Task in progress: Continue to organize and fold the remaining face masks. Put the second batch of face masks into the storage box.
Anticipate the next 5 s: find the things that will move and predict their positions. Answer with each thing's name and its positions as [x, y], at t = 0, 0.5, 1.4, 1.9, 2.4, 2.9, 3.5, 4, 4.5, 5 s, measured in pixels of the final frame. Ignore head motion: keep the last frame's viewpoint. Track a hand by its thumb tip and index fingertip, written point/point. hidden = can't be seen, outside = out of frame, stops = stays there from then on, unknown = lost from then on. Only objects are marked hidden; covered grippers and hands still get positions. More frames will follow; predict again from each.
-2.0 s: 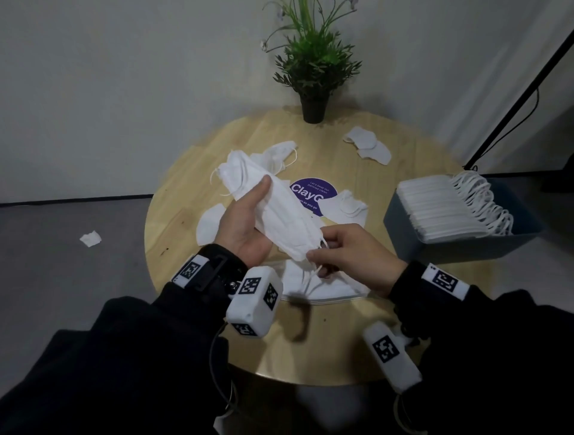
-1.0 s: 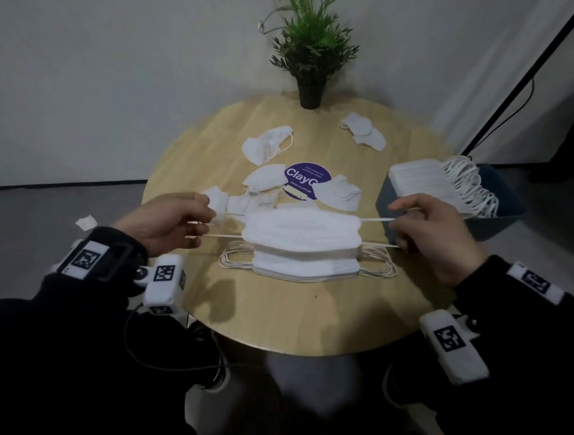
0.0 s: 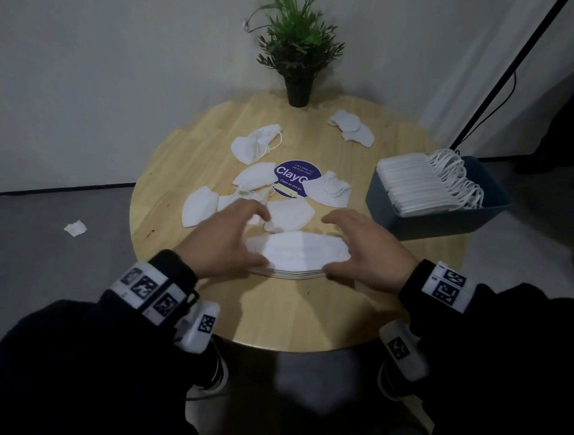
stack of white flat face masks: [298, 262] [299, 260] [299, 244] [295, 240] [293, 177] [271, 134] [279, 147] [395, 83] [344, 105] [324, 166]
left hand: [270, 265]/[269, 221] [280, 284]/[288, 228] [293, 260]/[294, 229] [292, 246]/[291, 236] [303, 179]/[305, 171] [282, 132]/[283, 119] [293, 155]/[312, 149] [291, 162]/[295, 146] [297, 166]/[312, 139] [305, 197]/[309, 161]
right hand: [324, 269]/[323, 220] [322, 283]/[312, 230] [306, 259]/[313, 239] [344, 223]/[347, 230] [348, 65]/[363, 71] [310, 146]/[294, 109] [279, 90]/[272, 82] [438, 28]/[448, 5] [364, 70]/[353, 57] [339, 118]/[320, 105]

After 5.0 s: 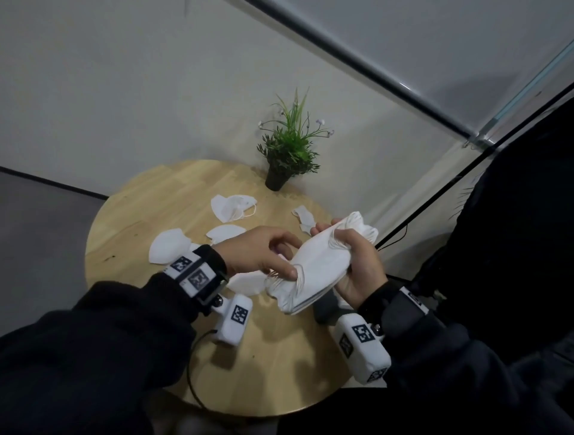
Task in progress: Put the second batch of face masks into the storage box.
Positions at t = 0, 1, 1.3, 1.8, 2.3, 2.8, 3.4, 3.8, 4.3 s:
stack of white flat face masks: [321, 265] [281, 217] [287, 223] [301, 256] [297, 268] [293, 281] hidden hidden hidden
blue storage box with masks: [328, 309] [341, 295] [320, 299] [279, 321] [279, 323] [286, 319] [287, 317] [325, 295] [349, 295]
white folded contoured mask: [248, 283] [248, 283] [248, 283] [248, 283] [248, 283] [248, 283] [248, 283] [248, 283] [263, 275]
left hand: [294, 277]/[303, 252] [270, 243]/[279, 224] [273, 249]/[279, 229] [283, 277]/[287, 256] [271, 278]/[264, 276] [270, 269]/[267, 273] [256, 277]/[260, 286] [298, 323]/[297, 284] [257, 282]/[256, 284]
right hand: [332, 234]/[326, 224] [353, 317]/[339, 263] [316, 321]/[307, 275] [268, 339]/[258, 289] [268, 343]/[257, 290] [315, 281]/[311, 274] [309, 296]/[307, 293] [364, 284]/[359, 279] [314, 266]/[309, 263]

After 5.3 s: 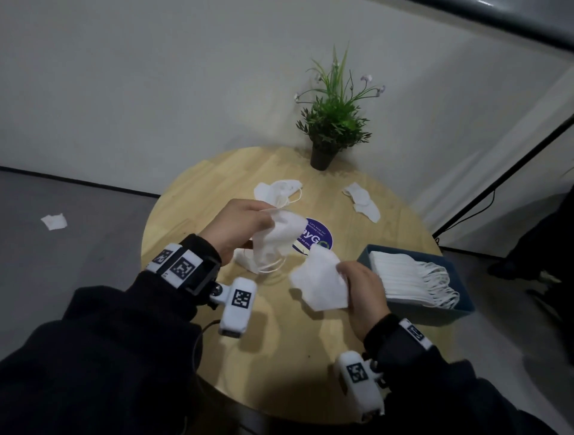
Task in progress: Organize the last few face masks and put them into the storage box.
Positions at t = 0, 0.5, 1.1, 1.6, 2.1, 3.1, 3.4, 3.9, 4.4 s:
white folded contoured mask: [278, 235] [309, 276] [336, 298] [329, 290] [325, 289] [320, 288] [318, 289] [323, 288] [306, 318]
white folded contoured mask: [320, 279] [324, 267] [335, 284] [330, 289] [324, 289] [320, 288] [319, 289] [324, 288] [308, 316]
left hand: [268, 225]/[285, 221] [295, 265]/[302, 259] [323, 282]/[331, 263] [321, 272]/[314, 276] [318, 267]/[312, 267] [313, 265]/[311, 265] [313, 267]/[310, 266] [309, 294]/[305, 281] [272, 320]/[274, 302]
right hand: [336, 270]/[333, 273] [339, 259]/[338, 259] [332, 282]/[328, 269] [332, 283]/[327, 279] [336, 280]/[328, 276] [332, 280]/[328, 281] [333, 279]/[325, 283] [338, 280]/[332, 282] [328, 311]/[326, 311]

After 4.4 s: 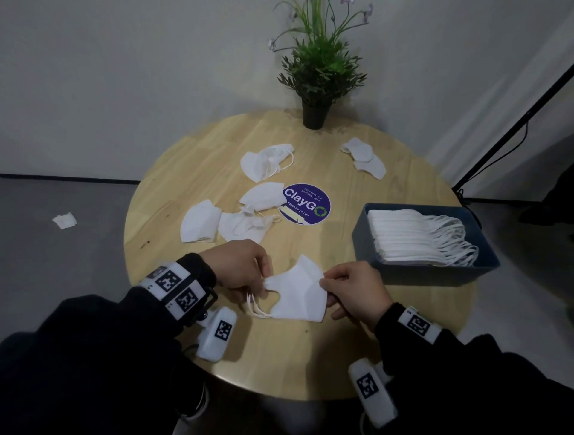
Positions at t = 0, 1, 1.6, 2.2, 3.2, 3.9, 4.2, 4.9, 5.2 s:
white folded contoured mask: [200, 222] [229, 220] [312, 223] [317, 230] [303, 246] [294, 247] [294, 247] [293, 251] [294, 264]
white folded contoured mask: [243, 226] [243, 226] [247, 228] [222, 193] [298, 243] [291, 246] [291, 247] [290, 251] [292, 266]
left hand: [262, 297]/[263, 278] [221, 210]/[222, 204] [233, 228]/[216, 214] [228, 205]/[220, 176] [297, 229]/[291, 227] [297, 222]/[284, 218] [295, 217]/[285, 217] [292, 224]/[285, 219] [256, 273]/[266, 252]
right hand: [324, 282]/[322, 282] [291, 228]/[286, 227] [321, 212]/[311, 214] [322, 222]/[315, 228] [308, 236]/[303, 231] [310, 240]/[306, 237] [308, 242]/[307, 241] [307, 246]/[304, 248] [320, 257]/[319, 261]

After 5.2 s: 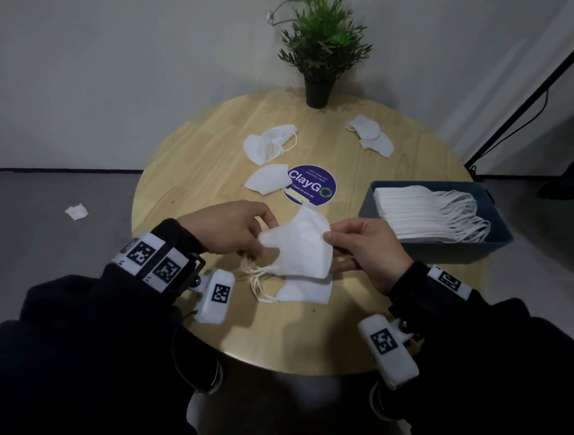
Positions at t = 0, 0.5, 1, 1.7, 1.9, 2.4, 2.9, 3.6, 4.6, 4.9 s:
white folded contoured mask: [300, 244] [303, 275] [302, 276] [305, 272] stops
white folded contoured mask: [297, 246] [300, 277] [299, 278] [303, 274] stops
white folded contoured mask: [268, 178] [268, 178] [268, 178] [278, 175] [274, 177] [304, 189] [284, 236] [276, 238] [312, 219] [306, 220]
white folded contoured mask: [261, 148] [261, 148] [261, 148] [261, 148] [261, 148] [261, 148] [268, 145] [247, 188] [315, 194] [301, 210]
left hand: [262, 255]/[271, 234] [261, 269]/[263, 257] [266, 276]/[265, 267] [280, 183]/[269, 175] [264, 184]/[249, 176] [307, 208]/[307, 190] [270, 150]/[248, 153] [246, 208]/[231, 204] [308, 197]/[300, 198] [298, 196]/[292, 191]
right hand: [326, 238]/[325, 242] [327, 266]/[327, 262] [323, 267]/[328, 252] [318, 217]/[324, 216] [318, 205]/[320, 206] [310, 172]/[309, 178] [295, 203]/[304, 199] [271, 238]/[297, 231] [313, 204]/[306, 197] [306, 220]/[309, 192]

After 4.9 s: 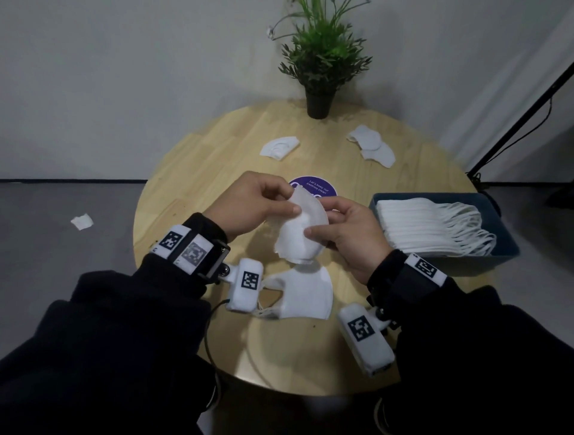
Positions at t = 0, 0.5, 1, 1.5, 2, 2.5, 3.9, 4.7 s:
white folded contoured mask: [305, 235] [309, 224] [313, 226] [314, 222] [307, 216] [303, 217] [303, 284] [302, 290]
white folded contoured mask: [300, 224] [304, 215] [309, 221] [306, 220] [302, 215] [300, 215] [301, 280] [301, 287]
left hand: [297, 211]/[291, 206] [293, 194]/[294, 192] [288, 187]/[288, 184] [301, 198]/[301, 193] [299, 190]/[296, 188] [294, 193]/[292, 174] [259, 282]/[262, 267] [260, 287]/[263, 285]
right hand: [305, 235]/[308, 207] [321, 209]/[315, 214] [308, 219]/[312, 217] [322, 209]/[315, 206] [313, 215]/[316, 210] [316, 213]/[313, 217] [325, 276]/[330, 275] [323, 288]/[332, 275]

